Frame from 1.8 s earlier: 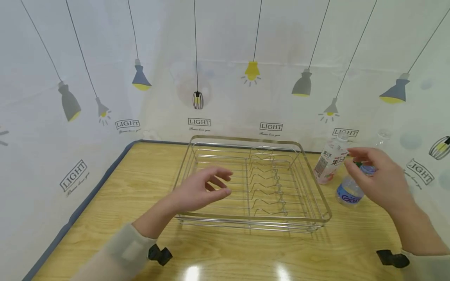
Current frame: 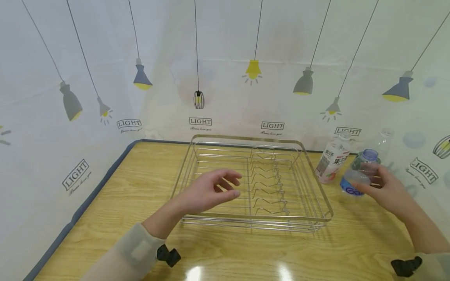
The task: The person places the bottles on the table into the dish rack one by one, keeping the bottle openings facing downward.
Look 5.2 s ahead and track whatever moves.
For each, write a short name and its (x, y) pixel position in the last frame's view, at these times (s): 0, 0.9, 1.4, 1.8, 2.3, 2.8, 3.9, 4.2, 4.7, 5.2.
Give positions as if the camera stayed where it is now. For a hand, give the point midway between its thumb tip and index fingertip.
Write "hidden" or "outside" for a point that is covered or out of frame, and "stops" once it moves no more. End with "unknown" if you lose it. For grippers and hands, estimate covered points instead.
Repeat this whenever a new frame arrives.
small clear bottle with blue label: (359, 173) (311, 161) (278, 171) (267, 180) (263, 180) (260, 175) (257, 170) (257, 169) (251, 166) (249, 165)
left hand: (241, 183) (250, 181) (251, 175) (250, 174) (249, 177) (243, 172) (243, 174) (246, 173) (244, 171) (242, 171)
right hand: (350, 172) (310, 162) (279, 173) (268, 179) (263, 181) (272, 172) (276, 159) (271, 154) (268, 148) (259, 152)

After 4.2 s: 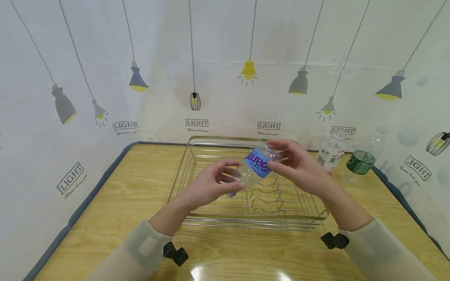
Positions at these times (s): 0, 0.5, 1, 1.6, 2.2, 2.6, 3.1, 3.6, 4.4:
small clear bottle with blue label: (252, 168) (247, 165) (243, 164) (245, 167) (245, 165) (245, 153) (242, 135) (227, 125) (207, 122)
left hand: (243, 173) (240, 171) (239, 171) (242, 172) (240, 172) (224, 170) (192, 171) (186, 180) (192, 184)
right hand: (267, 154) (264, 148) (255, 151) (249, 153) (248, 151) (248, 140) (246, 124) (232, 113) (212, 111)

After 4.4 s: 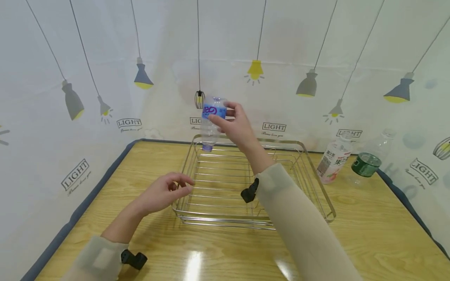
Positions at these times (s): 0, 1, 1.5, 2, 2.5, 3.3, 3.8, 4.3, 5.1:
small clear bottle with blue label: (212, 123) (208, 139) (207, 144) (204, 148) stops
right hand: (218, 112) (213, 129) (212, 134) (210, 138) (211, 140) (211, 141) (212, 139) (215, 131) (253, 119)

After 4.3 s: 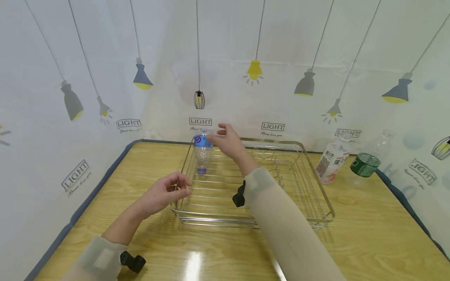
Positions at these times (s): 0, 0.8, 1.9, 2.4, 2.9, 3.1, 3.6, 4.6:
tall clear bottle with green label: (369, 158) (369, 158) (369, 158) (369, 158) (369, 158) (369, 158) (372, 158) (380, 157)
right hand: (214, 131) (252, 118) (334, 147) (365, 156) (380, 158) (378, 156) (370, 153) (372, 154)

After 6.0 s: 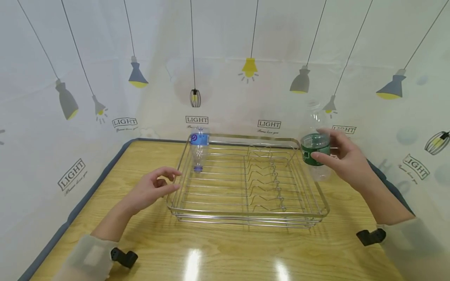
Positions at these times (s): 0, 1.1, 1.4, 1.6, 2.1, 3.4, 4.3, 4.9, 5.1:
tall clear bottle with green label: (316, 142) (269, 161) (265, 170) (262, 172) (261, 175) (253, 167) (251, 157) stops
left hand: (183, 178) (229, 161) (238, 162) (241, 165) (244, 171) (230, 169) (236, 163) (240, 161) (241, 162)
right hand: (311, 142) (269, 164) (265, 171) (263, 173) (261, 176) (280, 158) (280, 143) (264, 145) (261, 144)

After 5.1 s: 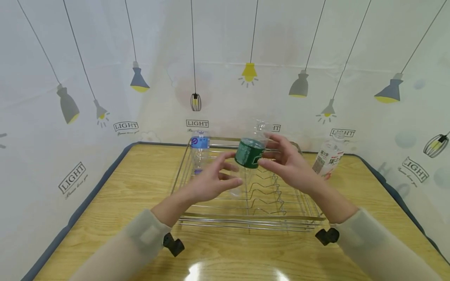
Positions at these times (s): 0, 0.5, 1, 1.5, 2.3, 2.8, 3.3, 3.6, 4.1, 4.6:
tall clear bottle with green label: (248, 158) (248, 158) (248, 158) (252, 156) (251, 150) (242, 140) (233, 128) (225, 123) (218, 120) (221, 123)
left hand: (241, 164) (242, 166) (242, 168) (228, 168) (186, 178) (189, 184) (191, 187) stops
right hand: (261, 147) (254, 148) (252, 150) (255, 148) (254, 142) (247, 132) (237, 120) (230, 116) (223, 114) (227, 117)

